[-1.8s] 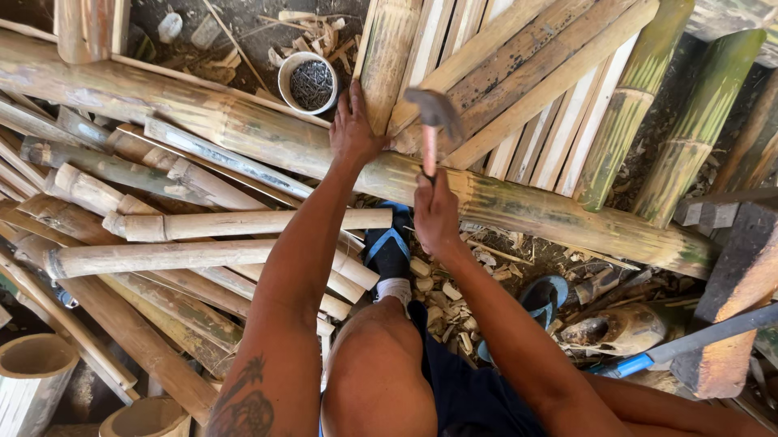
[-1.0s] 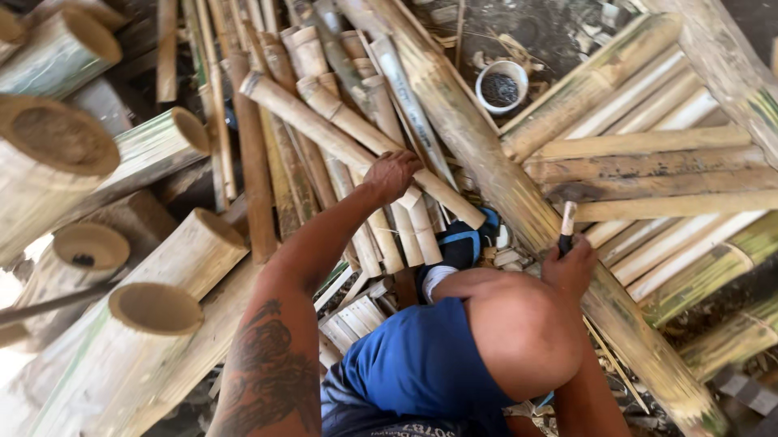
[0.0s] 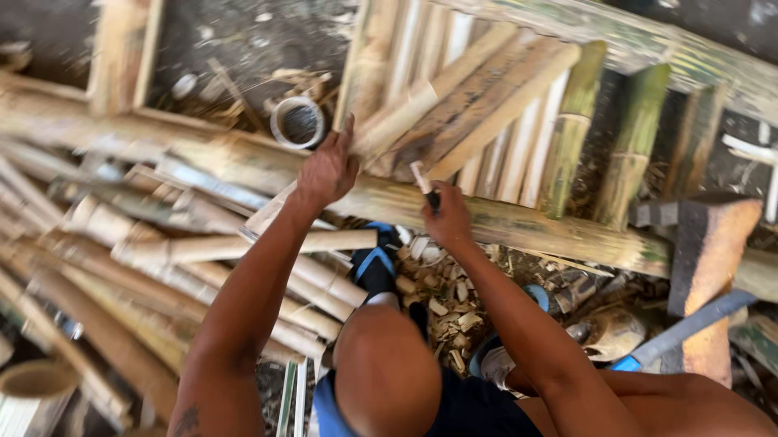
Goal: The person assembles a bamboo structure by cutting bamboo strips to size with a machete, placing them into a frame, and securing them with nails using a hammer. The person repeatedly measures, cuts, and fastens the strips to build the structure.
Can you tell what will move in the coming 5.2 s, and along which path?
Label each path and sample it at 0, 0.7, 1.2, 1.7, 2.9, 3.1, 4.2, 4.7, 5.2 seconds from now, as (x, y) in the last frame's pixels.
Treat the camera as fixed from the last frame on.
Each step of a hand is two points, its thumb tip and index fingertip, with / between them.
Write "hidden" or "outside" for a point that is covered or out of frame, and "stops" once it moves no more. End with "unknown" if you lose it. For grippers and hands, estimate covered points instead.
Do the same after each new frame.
claw hammer with black grip: (424, 185) (446, 198) stops
machete with blue handle: (681, 331) (681, 331) (646, 321) (759, 336) outside outside (580, 96) (499, 119) (470, 118)
pale split bamboo strip: (340, 158) (496, 87) (681, 251) (689, 271) (698, 275) (695, 270) (455, 70) (429, 79) (435, 81)
left hand: (353, 161)/(347, 115) (480, 99)/(482, 66) (643, 252)/(664, 250) (652, 269)/(665, 275) (662, 271)/(678, 275) (658, 269)/(671, 272) (438, 93)/(444, 45) (373, 158)/(377, 115) (371, 156)/(383, 121)
right hand: (428, 207)/(436, 184) (545, 211)/(549, 192) (589, 357)/(621, 371) (694, 363)/(699, 366) (716, 367)/(726, 372) (721, 366)/(734, 373) (573, 170)/(582, 155) (470, 174)/(488, 158) (459, 168)/(478, 142)

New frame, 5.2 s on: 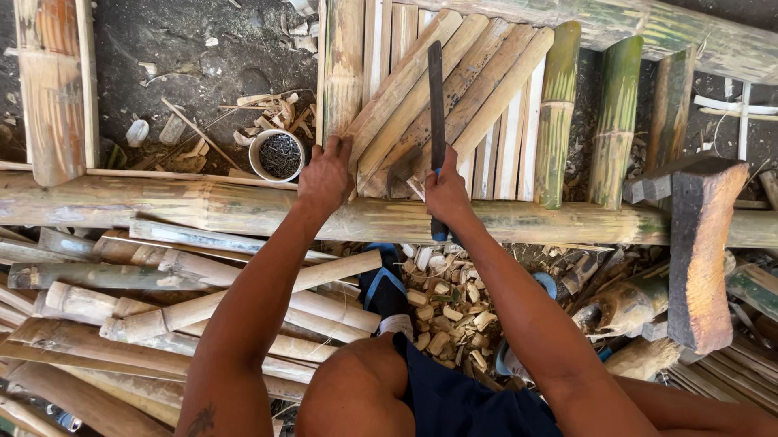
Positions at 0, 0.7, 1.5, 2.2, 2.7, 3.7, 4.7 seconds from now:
machete with blue handle: (436, 121) (401, 162) (367, 179) (369, 203) (383, 230) (730, 220) (749, 278)
pale split bamboo strip: (395, 91) (393, 98) (395, 97) (391, 96) (396, 93) (482, 167) (659, 272)
left hand: (341, 178)/(346, 140) (340, 160)/(357, 129) (339, 163)/(359, 130) (344, 161)/(360, 125) (342, 164)/(360, 126) (476, 166)/(492, 149) (625, 286)/(640, 255)
right hand: (434, 173)/(447, 144) (392, 220)/(411, 195) (362, 241)/(377, 214) (362, 263)/(377, 247) (382, 286)/(391, 264) (697, 283)/(702, 277) (703, 318)/(716, 315)

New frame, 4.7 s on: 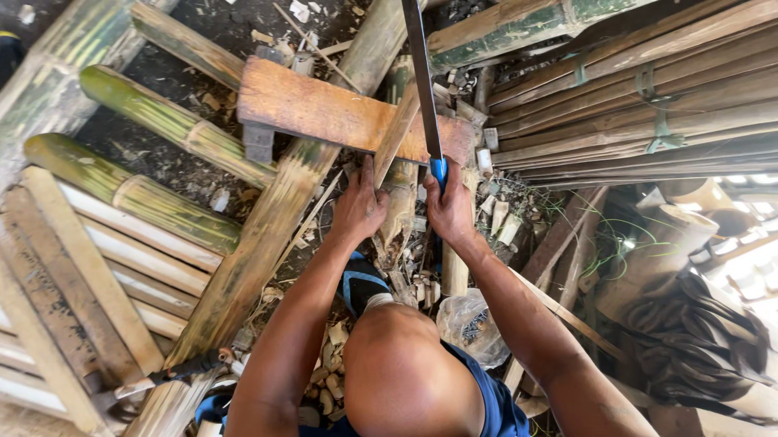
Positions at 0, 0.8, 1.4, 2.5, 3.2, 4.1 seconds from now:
machete with blue handle: (425, 97) (440, 112) (417, 108) (530, 7) (420, 105) (536, 76)
pale split bamboo strip: (389, 148) (379, 189) (402, 172) (396, 160) (342, 175) (353, 184)
left hand: (379, 190)/(361, 154) (389, 197)/(376, 166) (391, 197)/(383, 186) (382, 198)/(370, 179) (368, 169)/(371, 146) (374, 181)/(364, 175)
right hand: (430, 174)/(441, 155) (440, 171)/(444, 168) (427, 158)/(440, 149) (511, 97)/(524, 83) (439, 168)/(447, 155) (452, 175)/(466, 156)

